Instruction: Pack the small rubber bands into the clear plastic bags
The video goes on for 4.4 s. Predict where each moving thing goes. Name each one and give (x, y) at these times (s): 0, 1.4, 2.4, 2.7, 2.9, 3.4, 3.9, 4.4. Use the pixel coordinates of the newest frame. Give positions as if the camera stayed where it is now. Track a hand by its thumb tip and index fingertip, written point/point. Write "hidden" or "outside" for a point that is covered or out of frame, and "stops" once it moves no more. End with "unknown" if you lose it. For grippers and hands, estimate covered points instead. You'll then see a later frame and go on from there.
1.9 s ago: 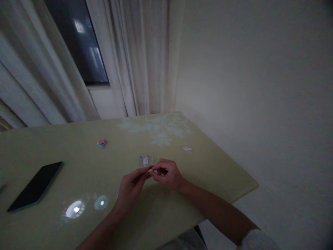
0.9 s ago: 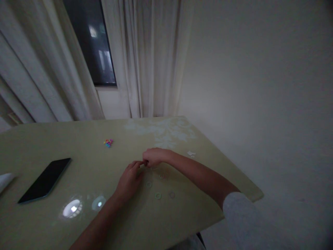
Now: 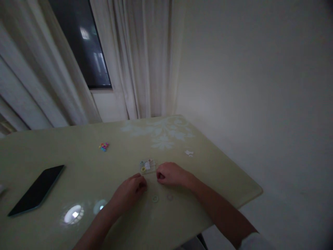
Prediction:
green rubber band: (156, 199) (154, 199) (148, 177) (148, 177) (147, 175) (151, 165) (148, 168) hidden
left hand: (143, 186)/(145, 190) (151, 199)/(154, 199) (148, 179)/(146, 175) (148, 177)/(148, 176) (147, 176)/(148, 174) (142, 170)/(141, 167) (142, 173)/(145, 172) (155, 184)/(161, 180)
right hand: (160, 181)/(159, 181) (157, 169)/(159, 166) (153, 180)/(153, 179) (151, 180)/(152, 179) (148, 182)/(149, 175) (152, 167)/(151, 165) (152, 165)/(151, 166) (164, 170)/(162, 170)

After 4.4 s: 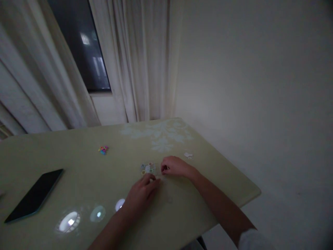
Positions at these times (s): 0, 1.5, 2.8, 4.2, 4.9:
pink rubber band: (161, 182) (156, 187) (152, 180) (152, 178) (149, 176)
left hand: (155, 187)/(161, 183) (154, 186)/(153, 192) (152, 180)/(151, 181) (154, 178)/(152, 182) (152, 177)/(150, 181)
right hand: (164, 173)/(162, 172) (167, 184)/(165, 186) (165, 182)/(164, 180) (152, 180)/(155, 176) (151, 178)/(149, 173)

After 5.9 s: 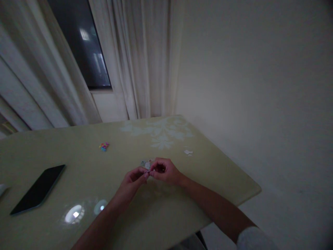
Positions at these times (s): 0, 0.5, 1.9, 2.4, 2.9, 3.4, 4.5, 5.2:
left hand: (149, 173)/(148, 177) (150, 173)/(149, 177) (149, 173)/(148, 175) (149, 173)/(150, 171) (149, 174)/(148, 174) (149, 171)/(149, 170) (153, 182)/(156, 185) (148, 174)/(147, 174)
right hand: (148, 176)/(151, 172) (152, 173)/(149, 172) (148, 173)/(149, 171) (147, 171)/(149, 169) (147, 173)/(148, 172) (150, 168)/(150, 167) (166, 159)/(165, 159) (163, 171)/(162, 169)

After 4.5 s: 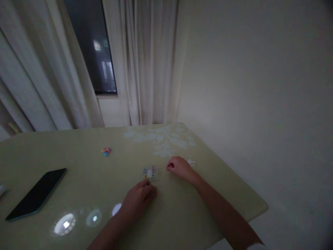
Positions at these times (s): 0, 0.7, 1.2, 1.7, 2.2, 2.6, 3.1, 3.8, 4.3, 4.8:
yellow rubber band: (146, 176) (146, 176) (146, 176) (146, 176) (146, 176) hidden hidden hidden hidden (145, 183)
purple rubber band: hidden (151, 182) (152, 180) (149, 180) (152, 173) (151, 169) (146, 169) hidden hidden hidden
left hand: (154, 192)/(157, 196) (149, 182)/(148, 183) (152, 183)/(151, 181) (151, 181)/(146, 181) (145, 177)/(142, 177) (143, 180)/(146, 181) (144, 183)/(146, 183) (143, 182)/(146, 182) (145, 180)/(144, 168) (146, 185)/(144, 172)
right hand: (168, 168)/(167, 168) (164, 181)/(164, 178) (152, 181)/(153, 178) (149, 183)/(149, 180) (151, 175)/(151, 174) (151, 169)/(151, 168) (146, 169)/(146, 169) (152, 167)/(151, 168) (168, 154)/(167, 152) (187, 166)/(185, 154)

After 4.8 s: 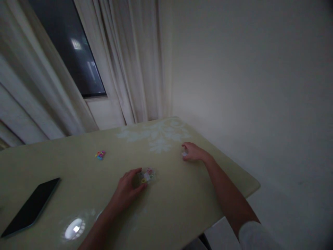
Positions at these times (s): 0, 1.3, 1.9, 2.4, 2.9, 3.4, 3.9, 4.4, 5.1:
clear plastic box: (146, 176) (149, 181) (149, 181) (151, 181) (150, 182) (151, 181) (177, 144) stops
clear lid with white sticker: (185, 153) (151, 176) (150, 175) (151, 177) (150, 178) (150, 177) (177, 142) stops
left hand: (144, 182)/(142, 170) (148, 188)/(147, 173) (147, 186)/(146, 172) (147, 188)/(149, 176) (147, 188)/(148, 177) (147, 189)/(149, 177) (147, 183)/(147, 188) (150, 200)/(157, 198) (158, 208)/(160, 208)
right hand: (184, 159)/(181, 147) (154, 189)/(155, 171) (153, 190)/(149, 171) (156, 189)/(150, 173) (152, 191)/(147, 178) (152, 191)/(147, 182) (175, 146)/(174, 143) (139, 194)/(131, 194) (141, 218)/(133, 190)

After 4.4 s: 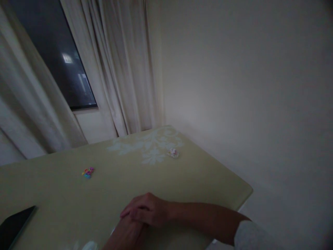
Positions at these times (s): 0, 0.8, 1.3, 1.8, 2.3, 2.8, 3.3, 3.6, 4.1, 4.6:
clear plastic box: (173, 153) (173, 153) (173, 153) (173, 153) (173, 156) (140, 200) (141, 200) (141, 201) (141, 202) (145, 201)
clear lid with white sticker: (173, 151) (173, 151) (173, 151) (173, 151) (173, 154) (140, 197) (140, 198) (141, 199) (151, 171) (162, 161)
left hand: (144, 220)/(153, 217) (153, 229)/(156, 228) (157, 226)/(160, 227) (156, 220)/(157, 224) (142, 204)/(147, 199) (141, 209)/(142, 191) (141, 210)/(142, 192) (141, 211)/(142, 193) (139, 211)/(138, 187) (140, 211)/(141, 191)
right hand: (131, 215)/(122, 216) (135, 244)/(125, 210) (136, 239)/(125, 212) unknown

